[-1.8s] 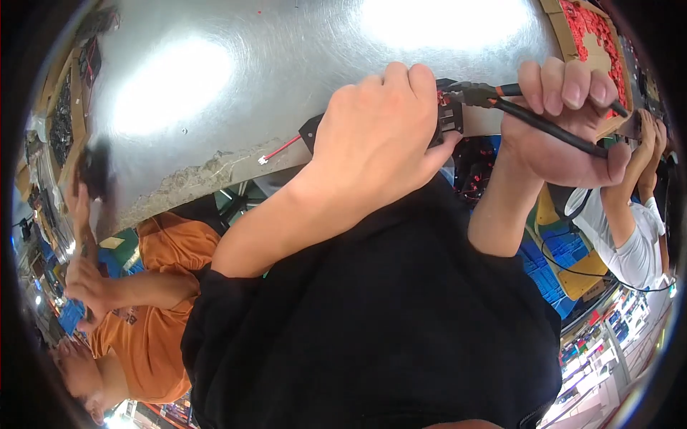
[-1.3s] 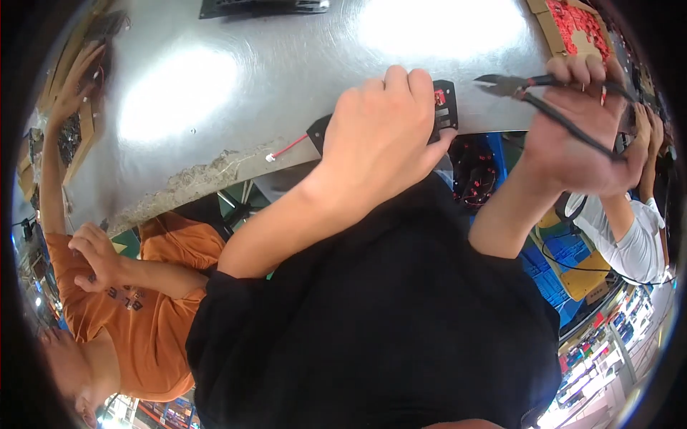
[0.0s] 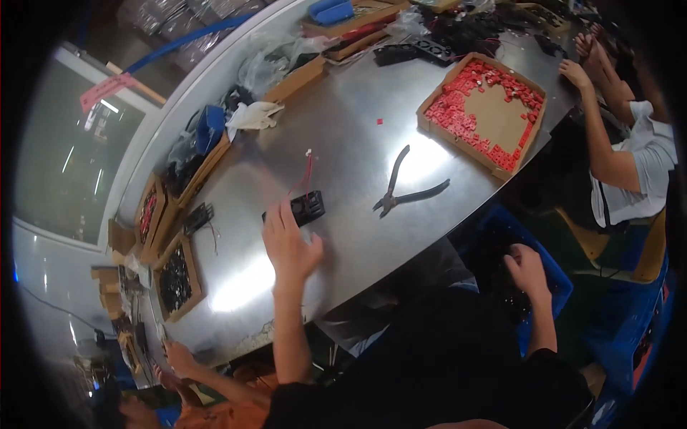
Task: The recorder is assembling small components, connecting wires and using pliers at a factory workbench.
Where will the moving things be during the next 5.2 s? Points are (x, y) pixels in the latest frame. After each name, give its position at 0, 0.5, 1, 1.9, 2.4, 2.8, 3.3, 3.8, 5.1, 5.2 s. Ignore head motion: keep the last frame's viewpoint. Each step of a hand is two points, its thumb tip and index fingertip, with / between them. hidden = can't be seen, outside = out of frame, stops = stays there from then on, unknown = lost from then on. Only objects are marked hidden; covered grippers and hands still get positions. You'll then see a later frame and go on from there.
black fan assembly with red wires: (297, 210) (357, 228) (395, 240) (358, 228) (374, 236) (395, 252) (372, 268) (379, 263) (375, 273) (377, 272)
small red connector with metal prongs: hidden hidden hidden hidden hidden hidden hidden (358, 237) (355, 254) (358, 255)
left hand: (312, 229)/(294, 206) (358, 246)/(332, 246) (397, 271)/(358, 232) (363, 254)/(351, 238) (413, 278)/(409, 234) (387, 258)/(371, 220) (340, 266)/(363, 245) (353, 268)/(360, 237) (362, 281)/(366, 266) (364, 282)/(365, 267)
right hand: (512, 258)/(516, 248) (354, 246)/(351, 230) (376, 219)/(362, 219) (384, 280)/(379, 245) (402, 241)/(401, 253) (418, 212)/(412, 221) (454, 93)/(457, 87) (363, 243)/(361, 227) (369, 255)/(357, 245) (374, 255)/(357, 240)

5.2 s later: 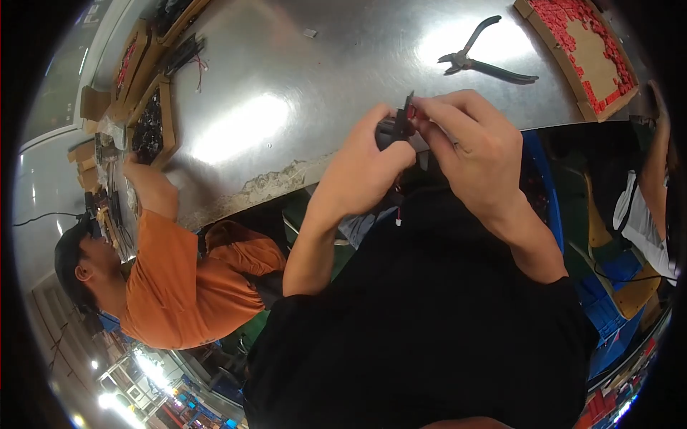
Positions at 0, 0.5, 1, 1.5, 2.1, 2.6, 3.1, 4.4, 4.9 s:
black-handled cutting pliers: (460, 61) (460, 61) (460, 61) (460, 61) (460, 61) (460, 61) (460, 61) (465, 74) (405, 106)
black fan assembly with red wires: (396, 142) (401, 132) (386, 139) (384, 138) (386, 134) (379, 141) stops
small red connector with metal prongs: (412, 112) (402, 109) (401, 120) (404, 122) (418, 114) hidden hidden hidden hidden
small red plastic cap: hidden hidden hidden hidden (446, 106) (417, 117) stops
left hand: (407, 151)/(408, 132) (408, 146)/(385, 121) (405, 153)/(389, 123) (419, 143)/(386, 120) (429, 138)/(393, 114) (431, 144)/(395, 120) (432, 144)/(397, 121) (431, 146)/(387, 125) (435, 147)/(390, 127)
right hand: (431, 120)/(422, 91) (412, 123)/(444, 61) (499, 119)/(498, 90) (568, 43)/(569, 41) (453, 109)/(447, 93) (430, 123)/(418, 107) (445, 119)/(429, 110) outside (548, 29)/(457, 16)

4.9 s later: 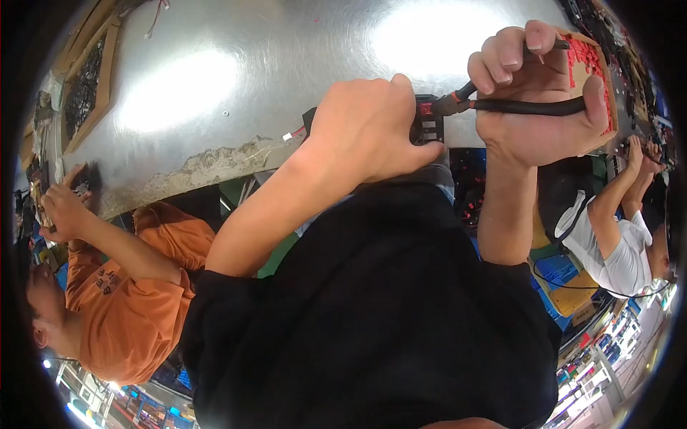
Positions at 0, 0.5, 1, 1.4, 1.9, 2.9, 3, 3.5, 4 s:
black-handled cutting pliers: (453, 104) (447, 109) (476, 128) (456, 125) (450, 118) (449, 117) (449, 117) (445, 141) (432, 123)
left hand: (434, 145)/(386, 111) (435, 136)/(399, 96) (431, 139)/(385, 103) stops
right hand: (611, 99)/(543, 42) (610, 158)/(517, 94) (620, 170)/(573, 79) (622, 141)/(542, 60) (626, 128)/(552, 57) (617, 134)/(549, 61) (620, 140)/(555, 65) (587, 227)/(519, 101) (590, 85)/(479, 102)

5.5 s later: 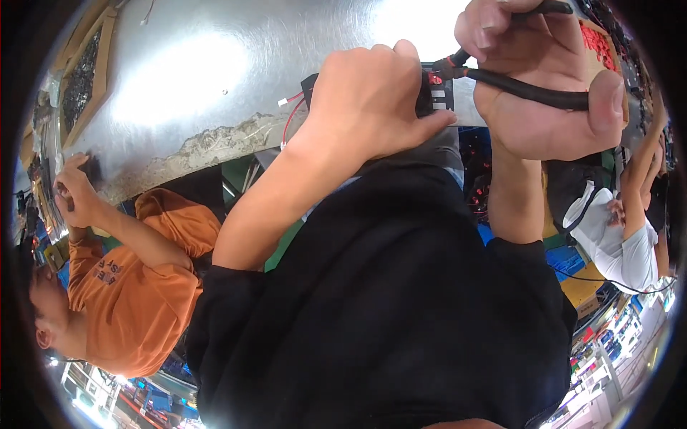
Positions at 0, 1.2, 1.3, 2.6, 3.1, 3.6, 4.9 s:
black-handled cutting pliers: (450, 68) (472, 29) (489, 29) (453, 60) (457, 68) (478, 82) (429, 61)

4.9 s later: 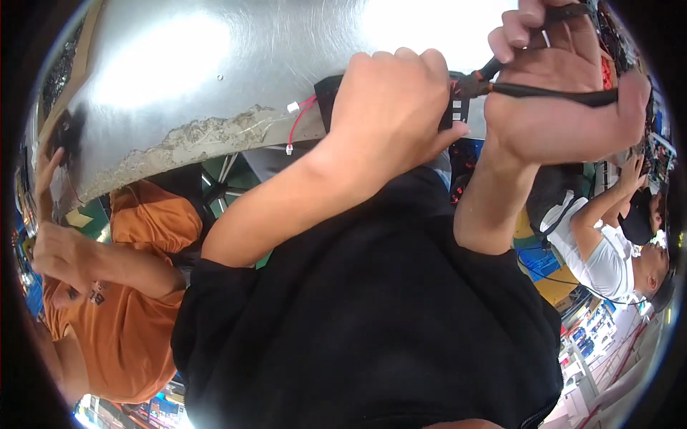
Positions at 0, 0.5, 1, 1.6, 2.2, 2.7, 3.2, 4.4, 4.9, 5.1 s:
black-handled cutting pliers: (474, 85) (489, 86) (492, 68) stops
black fan assembly with red wires: (392, 103) (392, 105) (388, 99) (523, 183) hidden hidden hidden hidden hidden hidden
black fan assembly with red wires: (67, 134) (67, 134) (67, 134) (67, 134) outside outside (350, 15) (502, 90) (444, 88) (447, 100)
small red plastic cap: (453, 88) (454, 90) (444, 89) (551, 164) hidden hidden hidden hidden hidden hidden
left hand: (456, 124)/(418, 81) (452, 127)/(414, 86) (441, 120)/(413, 88) (509, 216)/(536, 158) outside outside (387, 64)/(350, 16) (477, 54)/(458, 45) (423, 43)/(443, 45) (422, 69)/(442, 62)
right hand: (650, 154)/(572, 4) (640, 220)/(609, 66) (583, 102)/(562, 62) (550, 178)/(552, 159) (523, 156)/(527, 147) (579, 123)/(581, 119) (587, 48)/(591, 47) (426, 209)/(423, 191) (569, 166)/(588, 167) (589, 200)/(600, 214)

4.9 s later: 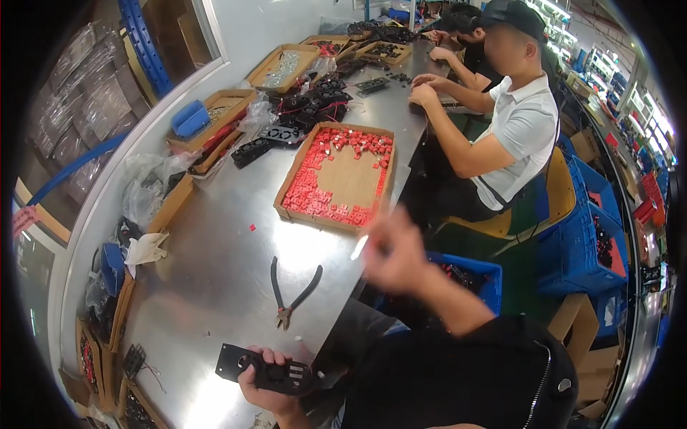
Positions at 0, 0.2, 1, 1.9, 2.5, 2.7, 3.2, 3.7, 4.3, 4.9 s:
black fan assembly with red wires: (263, 371) (264, 376) (318, 358) (328, 351) (337, 351) (337, 350) (344, 346) (338, 342) stops
small red connector with metal prongs: hidden hidden hidden (352, 325) (352, 326) (354, 326) (362, 321) (367, 321) (368, 318) (377, 287)
left hand: (248, 363)/(258, 347) (255, 373)/(264, 353) (331, 352)/(328, 349) (331, 343)/(344, 342) (337, 343)/(349, 343) (339, 343)/(350, 343) (348, 338)/(356, 337) (343, 333)/(351, 336) stops
right hand: (374, 260)/(377, 237) (458, 176)/(474, 157) (337, 345)/(332, 337) (350, 331)/(343, 332) (350, 331)/(344, 332) (352, 333)/(346, 332) (359, 328)/(353, 326) (358, 331)/(354, 328) (360, 327)/(355, 326) (367, 295)/(360, 286)

